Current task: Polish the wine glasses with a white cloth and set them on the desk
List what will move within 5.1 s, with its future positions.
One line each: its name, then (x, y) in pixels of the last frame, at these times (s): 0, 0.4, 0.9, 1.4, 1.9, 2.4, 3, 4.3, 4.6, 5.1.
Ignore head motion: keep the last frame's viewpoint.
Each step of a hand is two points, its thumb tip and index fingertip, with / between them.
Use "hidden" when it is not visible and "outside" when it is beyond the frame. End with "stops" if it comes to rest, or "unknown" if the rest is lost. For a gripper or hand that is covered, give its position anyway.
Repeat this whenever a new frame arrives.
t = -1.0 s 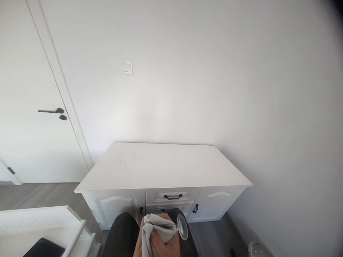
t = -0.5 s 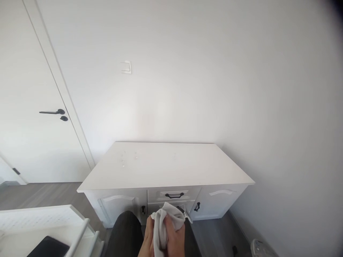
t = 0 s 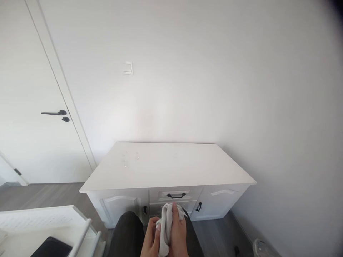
white cloth: (168, 222) (169, 222) (171, 225) (177, 237) (190, 169) (186, 162) (183, 170) (166, 218) (182, 205) (154, 226)
clear wine glass: (167, 228) (143, 216) (155, 237) (170, 232) (192, 161) (187, 154) (183, 155) stops
clear wine glass: (125, 160) (125, 160) (125, 160) (125, 160) (125, 160) (125, 160) (122, 159) (153, 217) (158, 218) (144, 223)
left hand: (159, 222)/(162, 223) (133, 214)/(137, 218) (155, 230)/(156, 234) (173, 228)/(169, 218) (150, 229)/(154, 233) unknown

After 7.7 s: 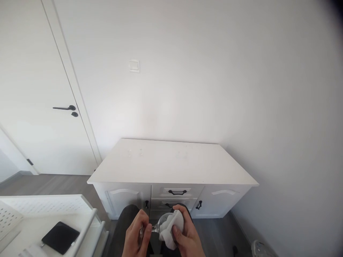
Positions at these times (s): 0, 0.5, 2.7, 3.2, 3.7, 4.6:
white cloth: (173, 228) (172, 226) (178, 210) (181, 225) (175, 222) hidden
clear wine glass: (162, 226) (163, 225) (167, 229) (167, 230) (168, 232) (171, 244)
left hand: (149, 218)/(147, 229) (151, 216)/(150, 225) (160, 237)/(159, 238) unknown
right hand: (173, 229)/(173, 211) (173, 227)/(173, 211) (180, 215)/(178, 209) (187, 213)/(189, 212) (199, 213)/(191, 228) unknown

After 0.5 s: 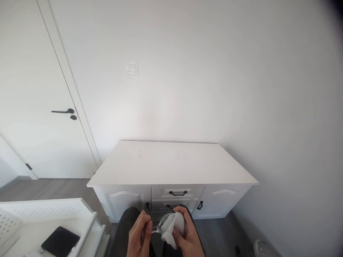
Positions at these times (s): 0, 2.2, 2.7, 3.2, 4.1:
white cloth: (173, 228) (178, 211) (182, 227) (176, 223) hidden
clear wine glass: (163, 226) (167, 231) (168, 232) (169, 234) (172, 246)
left hand: (152, 218)/(151, 228) (161, 239)/(160, 240) unknown
right hand: (174, 228)/(174, 213) (181, 216)/(178, 211) (188, 214)/(190, 213) (200, 214)/(191, 230) unknown

